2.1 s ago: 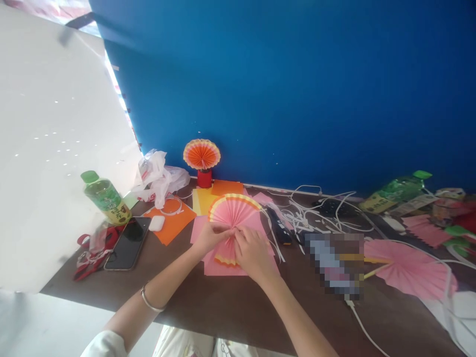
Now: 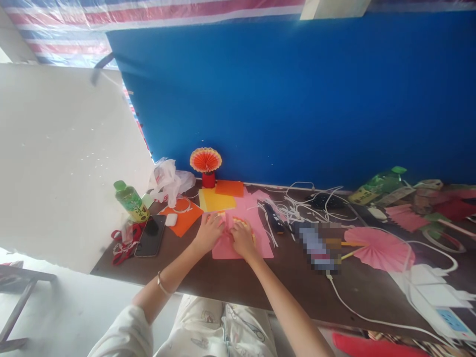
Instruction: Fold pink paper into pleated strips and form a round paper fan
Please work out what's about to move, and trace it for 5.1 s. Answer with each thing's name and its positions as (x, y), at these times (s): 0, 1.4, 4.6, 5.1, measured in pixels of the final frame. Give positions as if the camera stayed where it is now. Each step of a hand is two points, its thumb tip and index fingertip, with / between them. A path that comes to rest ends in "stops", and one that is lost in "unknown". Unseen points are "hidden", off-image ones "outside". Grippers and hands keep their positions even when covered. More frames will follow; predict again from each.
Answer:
pink pleated paper fan with yellow-orange rim: (228, 233) (231, 222) (241, 235) (240, 236)
left hand: (221, 232)/(225, 230) (232, 226)/(233, 231) (233, 234)/(233, 242) (234, 240)/(232, 247)

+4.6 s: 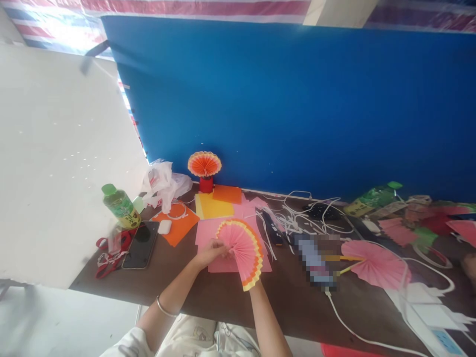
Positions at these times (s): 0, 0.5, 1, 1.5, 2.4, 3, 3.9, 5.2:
pink pleated paper fan with yellow-orange rim: (239, 248) (239, 249) (237, 250) (239, 252) (241, 256) (241, 265) (235, 254) (242, 251)
left hand: (231, 247)/(231, 255) (233, 254)/(230, 260) (230, 250)/(226, 253) (231, 254)/(227, 253) (233, 255)/(232, 252) (233, 258)/(230, 254) (229, 252)/(224, 251) (232, 254)/(228, 248)

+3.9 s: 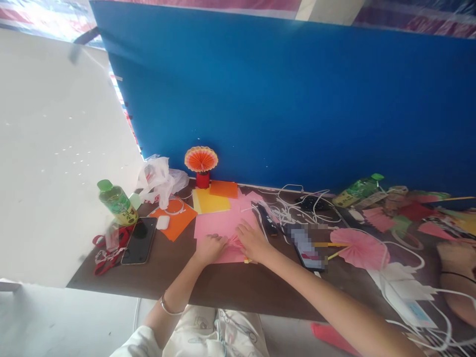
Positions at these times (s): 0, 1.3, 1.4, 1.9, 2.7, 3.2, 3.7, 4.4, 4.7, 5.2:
pink pleated paper fan with yellow-orange rim: (233, 245) (241, 243) (241, 243) (241, 243) (237, 236) (228, 226) (232, 232) (231, 233) (232, 234) (235, 238)
left hand: (228, 244)/(223, 243) (230, 246)/(226, 240) (230, 246)/(227, 240) (229, 245)/(227, 237) (228, 240)/(226, 240) (221, 227)/(220, 231) (226, 233)/(224, 232) stops
right hand: (240, 244)/(237, 233) (241, 228)/(239, 221) (243, 229)/(240, 226) (246, 228)/(242, 228) (247, 226)/(241, 222) (241, 234)/(243, 229) (240, 221)/(241, 208) (242, 221)/(241, 219) (242, 221)/(242, 220) (244, 225)/(240, 219)

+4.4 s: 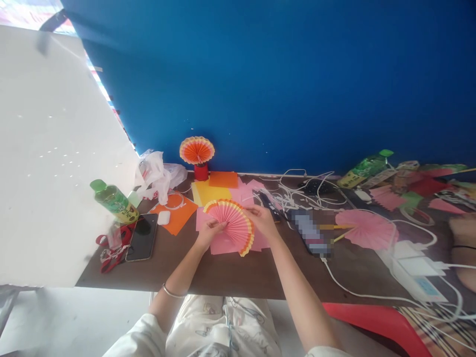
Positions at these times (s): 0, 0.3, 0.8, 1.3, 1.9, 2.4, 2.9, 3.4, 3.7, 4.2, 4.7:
pink pleated paper fan with yellow-orange rim: (230, 224) (232, 225) (234, 229) (235, 232) (235, 233) (223, 225) (225, 226) (223, 224) (220, 220) stops
white tape roll: (175, 200) (175, 200) (175, 200) (175, 200) (175, 200) (175, 200) (175, 200) (175, 200) (175, 200) (186, 205) (217, 212)
left hand: (226, 223)/(226, 223) (225, 223)/(226, 224) (225, 224)/(228, 225) (227, 226)/(229, 228) (227, 227)/(230, 230) (220, 219)/(221, 218) (220, 220)/(215, 216) (215, 218)/(214, 216) (184, 213)/(186, 207) (193, 210)/(195, 210) (223, 226)/(224, 221)
right hand: (243, 211)/(242, 209) (243, 211)/(243, 210) (244, 215)/(241, 209) (246, 216)/(243, 218) (248, 218)/(242, 224) (246, 218)/(243, 221) (244, 217)/(243, 219) (244, 222)/(242, 224) (251, 218)/(249, 218) (249, 221)/(247, 222) (228, 222)/(229, 217)

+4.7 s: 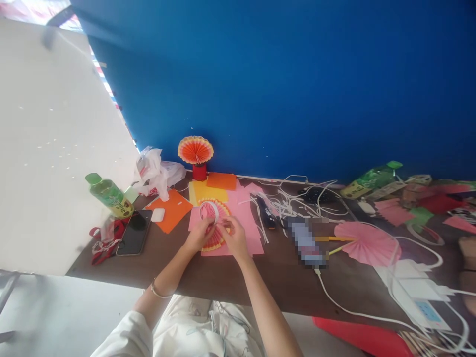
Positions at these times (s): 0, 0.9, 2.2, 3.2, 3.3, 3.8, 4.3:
white tape roll: (209, 212) (209, 213) (211, 215) (217, 221) stops
left hand: (215, 227)/(217, 222) (215, 230)/(220, 225) (218, 230)/(220, 227) (222, 240)/(225, 237) (221, 238)/(223, 239) stops
right hand: (219, 224)/(221, 218) (223, 226)/(226, 221) (234, 233)/(230, 228) (222, 237)/(226, 225) (222, 237)/(227, 225) (226, 234)/(224, 232) (227, 227)/(227, 229)

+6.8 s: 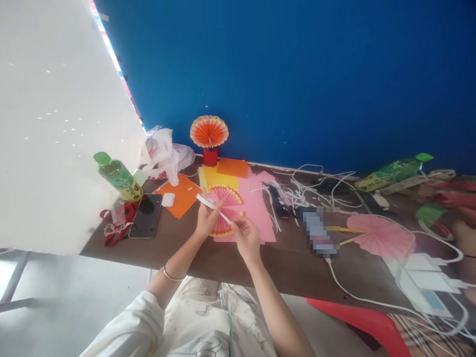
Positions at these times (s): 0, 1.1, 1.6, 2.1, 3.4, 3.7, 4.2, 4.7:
white tape roll: (207, 203) (191, 196) stops
left hand: (221, 203)/(206, 187) (198, 191)/(195, 185) (200, 192)/(201, 188) stops
right hand: (232, 222)/(233, 221) (287, 212)/(288, 213) (289, 208)/(290, 208) (288, 210)/(287, 208) (283, 217)/(281, 213) (279, 219)/(280, 215) (280, 221)/(281, 216) (291, 218)/(287, 213)

